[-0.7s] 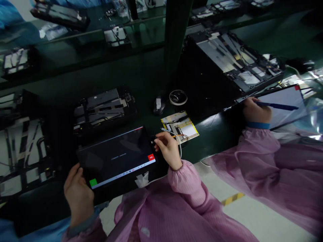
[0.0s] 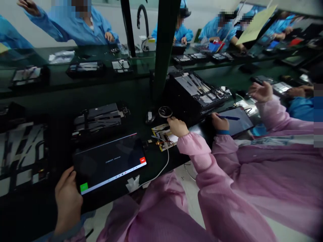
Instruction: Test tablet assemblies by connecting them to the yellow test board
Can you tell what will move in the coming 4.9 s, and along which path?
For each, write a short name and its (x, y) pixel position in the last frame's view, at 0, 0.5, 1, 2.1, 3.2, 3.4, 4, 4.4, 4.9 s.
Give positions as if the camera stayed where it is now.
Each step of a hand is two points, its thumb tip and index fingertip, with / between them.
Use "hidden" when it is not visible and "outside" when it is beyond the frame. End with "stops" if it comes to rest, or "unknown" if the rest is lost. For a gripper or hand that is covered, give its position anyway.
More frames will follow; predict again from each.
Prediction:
left hand: (77, 176)/(75, 171) (77, 172)/(77, 168) (78, 171)/(79, 165) (75, 169)/(79, 163) (69, 169)/(76, 162) (66, 169)/(76, 163) (63, 170)/(76, 163) (72, 167)/(79, 162) (78, 166)/(80, 161)
right hand: (172, 124)/(168, 123) (163, 122)/(163, 119) (166, 127)/(164, 123) (145, 144)/(144, 145) (83, 205)/(73, 194) (96, 197)/(86, 190) (101, 193)/(93, 186) (92, 162)/(84, 154) (73, 150)/(75, 149)

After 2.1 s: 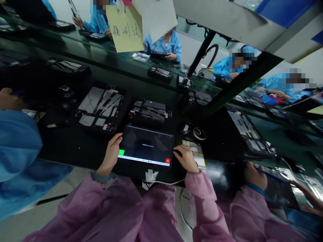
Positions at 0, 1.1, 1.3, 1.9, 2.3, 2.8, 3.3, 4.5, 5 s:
black tablet assembly: (147, 147) (149, 147) (148, 147) (148, 148) (148, 145) (146, 143) (147, 145) hidden (140, 147)
right hand: (175, 152)/(173, 151) (119, 167)/(118, 154) (129, 168)/(127, 157) (132, 167)/(129, 158) (145, 140)/(143, 132) (128, 123)/(128, 123) (163, 149)/(160, 154) (197, 155)/(193, 150) (193, 151)/(192, 148)

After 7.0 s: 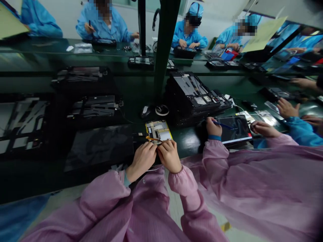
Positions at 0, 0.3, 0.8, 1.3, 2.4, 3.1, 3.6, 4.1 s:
black tablet assembly: (100, 147) (100, 147) (100, 147) (100, 147) (103, 145) (85, 143) (94, 145) (92, 146)
orange flex cable: (154, 140) (152, 141) (151, 140) (148, 133) (152, 140) stops
left hand: (154, 150)/(155, 150) (151, 153)/(154, 152) (148, 151)/(154, 143) (141, 132)/(141, 132) (74, 153)/(77, 143) (53, 156)/(60, 148) (75, 168)/(74, 155) (115, 158)/(111, 141)
right hand: (158, 149)/(157, 150) (155, 151)/(154, 154) (153, 151)/(152, 153) (150, 133)/(151, 132) (127, 141)/(128, 134) (129, 143)/(132, 126) (117, 149)/(124, 130) (115, 153)/(111, 141)

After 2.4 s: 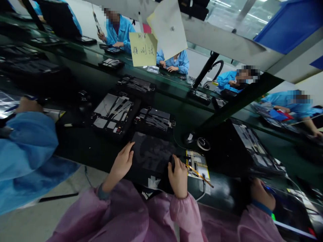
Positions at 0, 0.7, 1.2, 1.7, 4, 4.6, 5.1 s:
black tablet assembly: (151, 155) (153, 151) (152, 154) (152, 155) (157, 100) stops
black tablet assembly: (154, 119) (154, 119) (154, 119) (154, 119) (158, 115) (154, 153) (149, 154)
left hand: (132, 150)/(134, 142) (127, 149)/(133, 145) (131, 165)/(134, 153) (159, 173)/(161, 155) (151, 134)/(142, 120) (132, 158)/(130, 144) (147, 159)/(150, 153)
right hand: (172, 162)/(173, 155) (180, 168)/(189, 154) (163, 165)/(175, 152) (160, 168)/(160, 155) (176, 112)/(178, 112) (181, 148)/(180, 144) (156, 165)/(157, 154)

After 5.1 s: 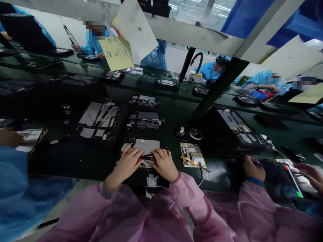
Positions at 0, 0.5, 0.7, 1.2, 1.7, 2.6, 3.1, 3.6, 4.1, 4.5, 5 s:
black tablet assembly: (144, 154) (144, 155) (144, 155) (144, 158) (150, 161) (144, 163) (146, 161) (148, 158) (147, 153) stops
orange flex cable: (195, 163) (195, 163) (195, 163) (195, 163) (195, 163) (195, 163) (195, 163) (195, 163) (196, 163) (193, 161) (186, 161)
left hand: (142, 159)/(144, 153) (128, 154)/(127, 144) (122, 169)/(121, 156) (121, 174)/(121, 164) (119, 168)/(126, 166) unknown
right hand: (151, 163)/(152, 152) (167, 156)/(164, 149) (174, 161)/(169, 155) (177, 158)/(173, 158) (193, 155)/(186, 156) (173, 154)/(171, 151) (172, 154)/(168, 152) (175, 154)/(172, 151) (189, 155)/(187, 153) (198, 158)/(195, 156) (189, 156)/(185, 155)

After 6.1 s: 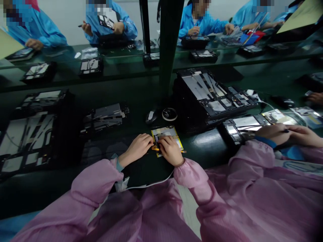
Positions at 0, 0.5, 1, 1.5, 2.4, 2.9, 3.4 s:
orange flex cable: (158, 149) (159, 149) (157, 149) (165, 150) (155, 158) stops
left hand: (153, 144)/(152, 145) (153, 144)/(153, 145) (152, 144)/(153, 146) (153, 156)/(153, 151) (150, 165)/(153, 164) (152, 163)/(153, 163) (153, 162)/(152, 162)
right hand: (161, 144)/(157, 143) (161, 144)/(156, 143) (158, 149)/(155, 147) (179, 147)/(177, 142) (160, 156)/(157, 159) (159, 160)/(154, 162) (157, 161)/(153, 162)

